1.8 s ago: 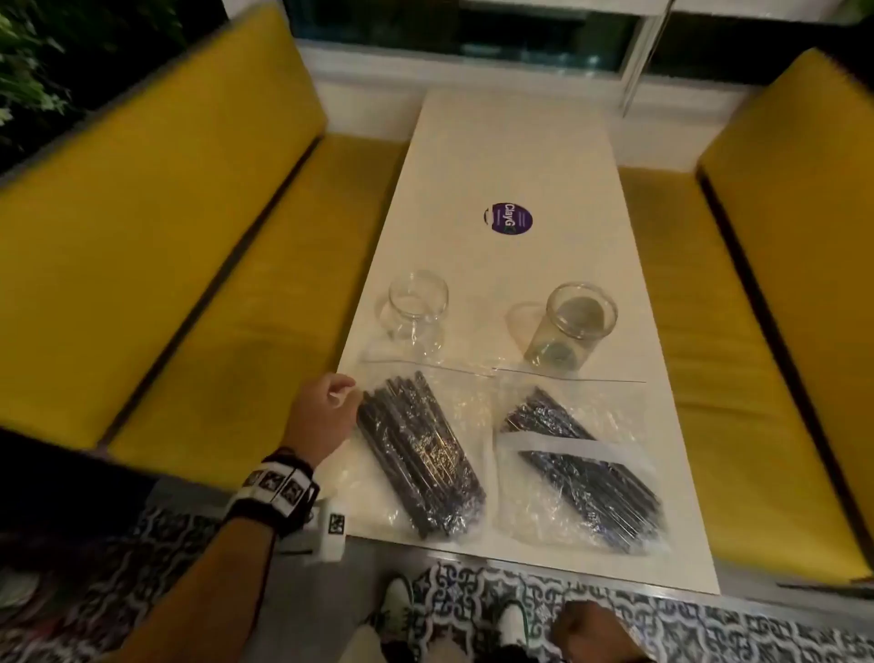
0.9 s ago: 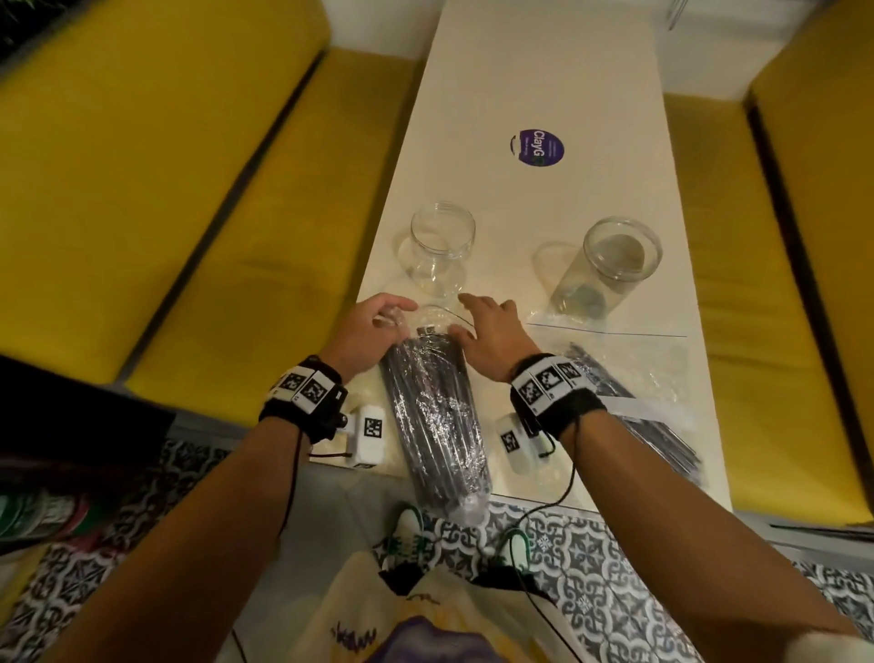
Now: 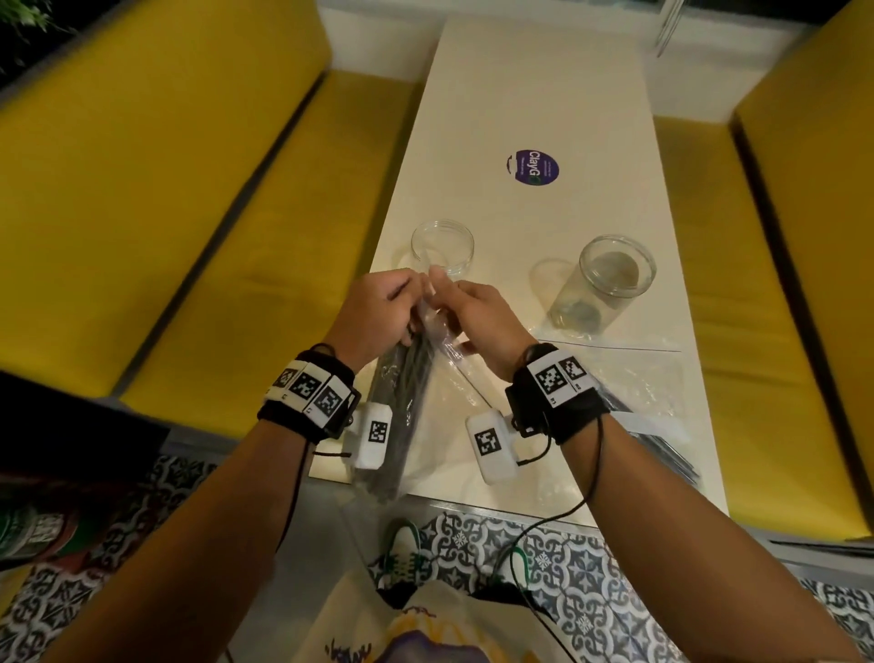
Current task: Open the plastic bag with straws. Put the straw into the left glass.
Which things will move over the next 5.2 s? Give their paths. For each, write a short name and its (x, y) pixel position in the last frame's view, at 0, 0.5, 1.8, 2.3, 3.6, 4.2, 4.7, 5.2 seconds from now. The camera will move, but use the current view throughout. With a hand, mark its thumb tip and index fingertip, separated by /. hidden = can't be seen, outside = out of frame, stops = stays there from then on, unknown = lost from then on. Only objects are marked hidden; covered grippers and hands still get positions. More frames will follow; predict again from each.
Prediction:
clear zip bag: (417, 390) (420, 392) (430, 372) (427, 368) (423, 364) (437, 362) (433, 367) (431, 376)
bunch of thick wrapped black straws: (399, 403) (401, 406) (424, 386) (426, 385) (423, 367) (438, 348) (433, 348) (426, 354)
left hand: (418, 280)/(424, 308) (419, 282)/(418, 310) (381, 321)/(398, 295) (377, 263)/(387, 307) (390, 277)/(402, 290) (395, 295)/(407, 270) (429, 289)/(418, 275) (437, 287)/(429, 302)
right hand: (429, 274)/(432, 309) (436, 288)/(443, 309) (478, 325)/(491, 283) (443, 358)/(463, 289) (424, 361)/(444, 295) (439, 334)/(457, 300) (450, 319)/(443, 295) (443, 307)/(443, 296)

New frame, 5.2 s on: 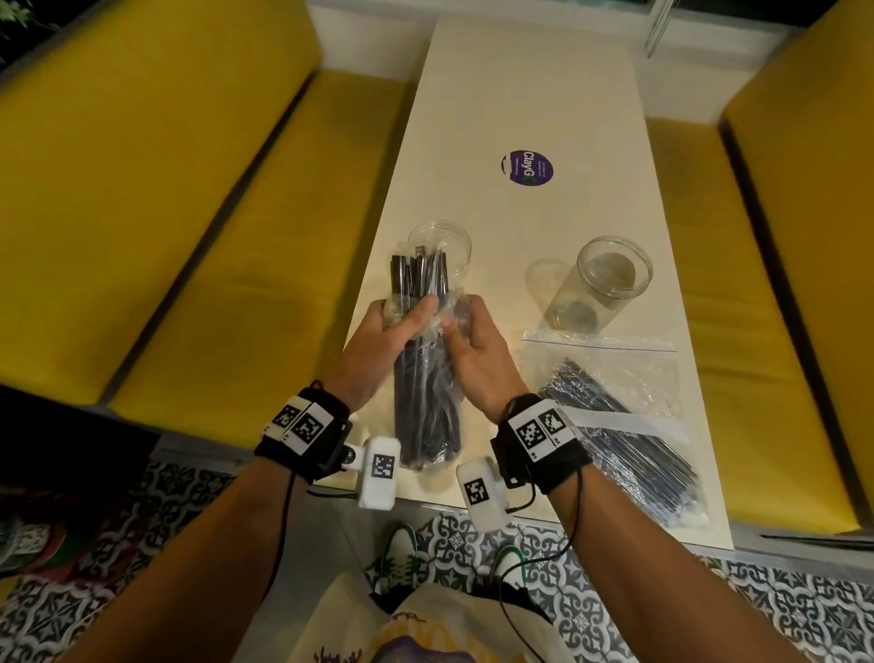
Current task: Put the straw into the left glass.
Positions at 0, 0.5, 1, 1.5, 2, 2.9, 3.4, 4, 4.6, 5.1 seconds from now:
clear zip bag: (430, 380) (417, 368) (396, 347) (467, 246) (497, 183) (493, 187) (475, 198) (483, 200) (503, 166) (490, 187)
bunch of thick wrapped black straws: (425, 358) (406, 345) (383, 328) (450, 257) (479, 202) (483, 209) (467, 216) (482, 214) (504, 175) (493, 195)
left hand: (437, 291)/(427, 305) (425, 293)/(429, 298) (389, 265)/(409, 282) (402, 237)/(440, 233) (428, 202)/(462, 207) (429, 205)/(455, 215) (424, 215)/(444, 207) (434, 205)/(467, 214) (442, 294)/(384, 230) (460, 284)/(416, 228)
right hand: (442, 310)/(441, 299) (423, 316)/(434, 293) (397, 338)/(415, 287) (465, 240)/(537, 194) (502, 151)/(560, 111) (501, 139)/(547, 124) (475, 151)/(507, 120) (463, 164)/(493, 133) (527, 103)/(557, 96) (523, 128)/(550, 118)

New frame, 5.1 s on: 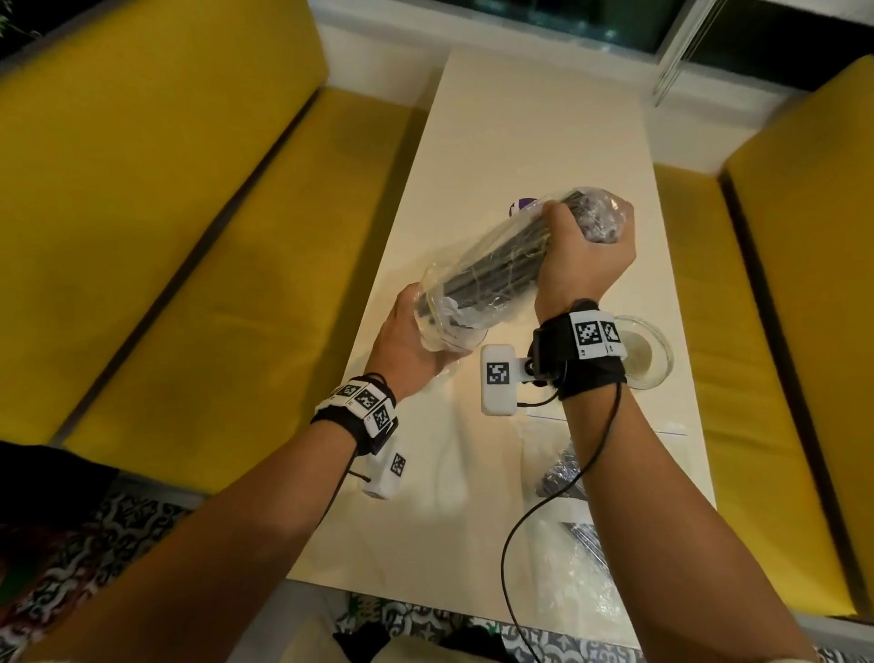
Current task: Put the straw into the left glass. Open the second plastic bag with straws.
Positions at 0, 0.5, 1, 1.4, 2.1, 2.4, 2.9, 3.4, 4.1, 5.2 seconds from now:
clear zip bag: (508, 267) (447, 263) (438, 296) (449, 304) (474, 235) (514, 182) (594, 434) (524, 577) (572, 597) (572, 597)
bunch of thick wrapped black straws: (508, 267) (456, 265) (447, 281) (447, 292) stops
clear zip bag with white stripe: (567, 517) (567, 517) (567, 517) (567, 517) (567, 517) (567, 517) (567, 517) (567, 517) (637, 541) (727, 608)
bunch of thin wrapped black straws: (571, 503) (571, 503) (571, 503) (571, 503) (571, 503) (571, 503) (571, 503) (571, 503) (693, 606) outside
left hand: (464, 356)/(420, 289) (451, 343)/(429, 321) (458, 339)/(435, 292) (453, 351)/(432, 301) (471, 355)/(434, 329) (475, 354)/(412, 285) (403, 368)/(398, 364) (473, 439)/(465, 404) (446, 420)/(441, 420) (656, 411)/(657, 416)
right hand: (550, 210)/(580, 202) (447, 211)/(481, 187) (423, 294)/(461, 222) (443, 286)/(468, 222) (491, 244)/(520, 205) (554, 207)/(586, 166) (663, 351)/(625, 365) (469, 459)/(473, 434) (564, 435)/(554, 424) (670, 420)/(675, 445)

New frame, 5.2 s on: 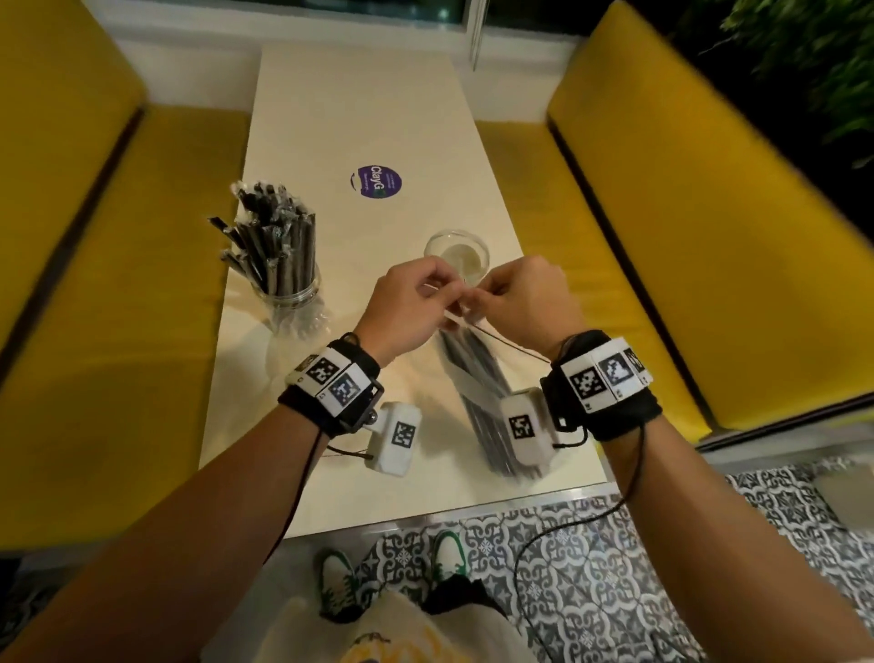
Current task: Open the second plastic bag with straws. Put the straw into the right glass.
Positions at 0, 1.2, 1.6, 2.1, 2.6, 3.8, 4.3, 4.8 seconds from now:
clear zip bag with white stripe: (489, 390) (454, 372) (452, 367) (449, 373) (452, 395) (461, 363) (456, 362) (436, 344)
bunch of thin wrapped black straws: (485, 396) (446, 385) (447, 372) (447, 375) (445, 409) (461, 342) (448, 334) (419, 323)
left hand: (456, 289)/(457, 293) (428, 297)/(435, 298) (439, 302)/(437, 303) (411, 334)/(429, 316) (418, 331)/(424, 336) (435, 263)/(465, 298) (467, 300)/(455, 285) (456, 283)/(448, 281)
right hand: (460, 289)/(474, 309) (454, 298)/(455, 311) (472, 290)/(471, 297) (485, 338)/(476, 323) (512, 355)/(506, 313) (462, 325)/(498, 276) (478, 317)/(492, 270) (452, 315)/(467, 287)

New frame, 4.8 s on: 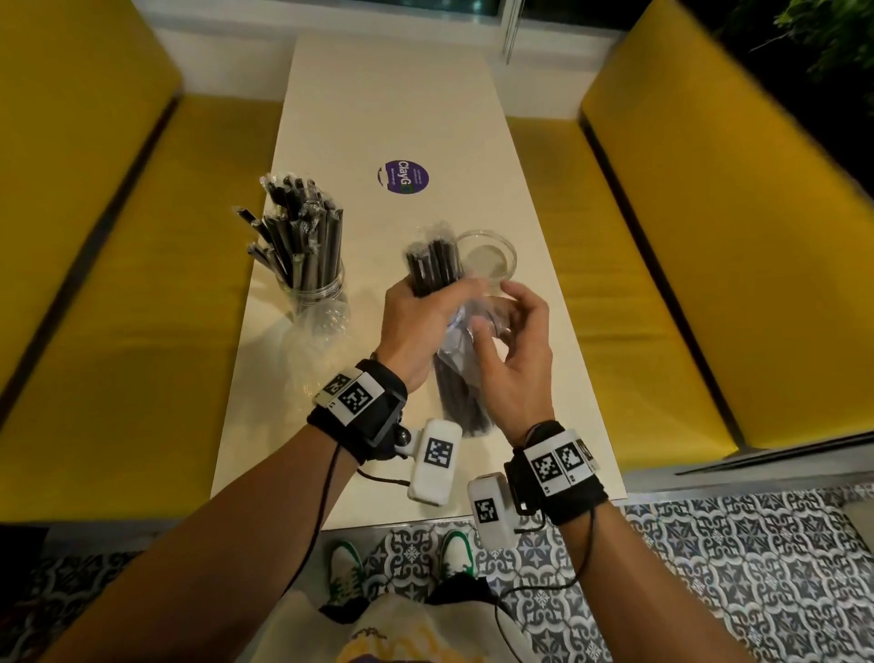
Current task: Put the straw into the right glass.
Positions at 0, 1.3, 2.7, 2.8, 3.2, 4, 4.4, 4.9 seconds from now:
clear zip bag with white stripe: (464, 355) (522, 269) (494, 208) (488, 204) (488, 203) (479, 206) (494, 180) (529, 145)
bunch of thin wrapped black straws: (449, 335) (496, 274) (490, 216) (486, 216) (487, 218) (478, 241) stops
left hand: (483, 287)/(474, 284) (447, 270)/(454, 266) (494, 297)/(459, 246) (492, 295)/(459, 250) (505, 283)/(458, 241) (508, 285)/(464, 263) (505, 293)/(463, 273) (507, 285)/(458, 254)
right hand: (477, 319)/(494, 291) (495, 275)/(576, 215) (477, 155)/(494, 138) (458, 160)/(488, 127) (465, 198)/(505, 117) (501, 222)/(499, 160) (522, 178)/(534, 137) (568, 144)/(587, 110)

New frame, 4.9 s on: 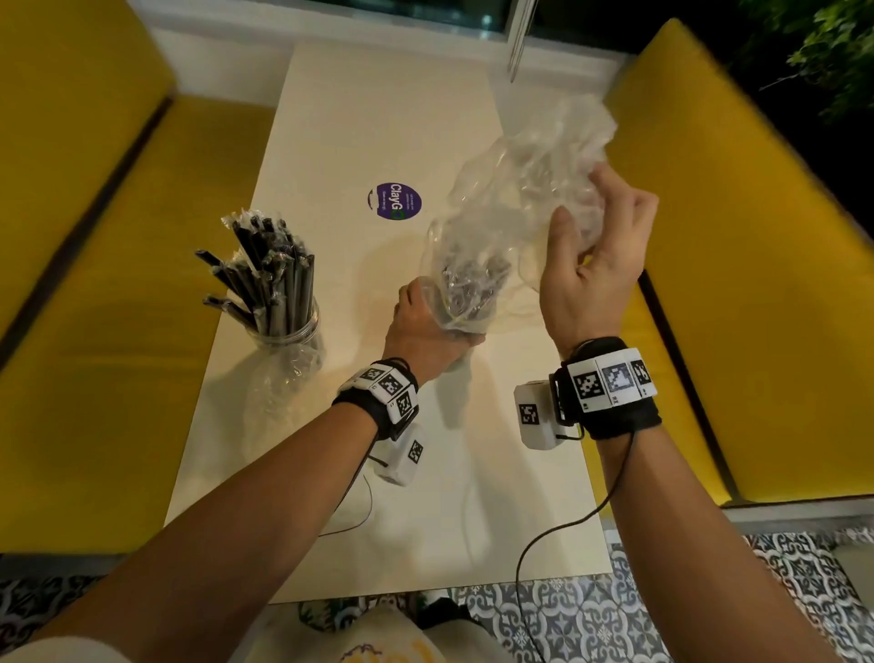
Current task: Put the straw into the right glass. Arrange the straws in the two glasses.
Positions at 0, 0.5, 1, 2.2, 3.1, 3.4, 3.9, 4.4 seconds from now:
clear zip bag with white stripe: (519, 205) (563, 293) (437, 447) stops
left hand: (492, 339)/(443, 297) (393, 322)/(394, 304) (440, 430)/(433, 417) (471, 340)/(415, 269) (474, 331)/(434, 277) (479, 334)/(444, 277) (475, 331)/(435, 277) (476, 329)/(431, 275)
right hand: (562, 208)/(584, 172) (630, 300)/(617, 290) (452, 424)/(468, 396) (438, 301)/(464, 264) (456, 254)/(464, 237) (421, 274)/(445, 212) (451, 228)/(457, 213) (466, 223)/(454, 238)

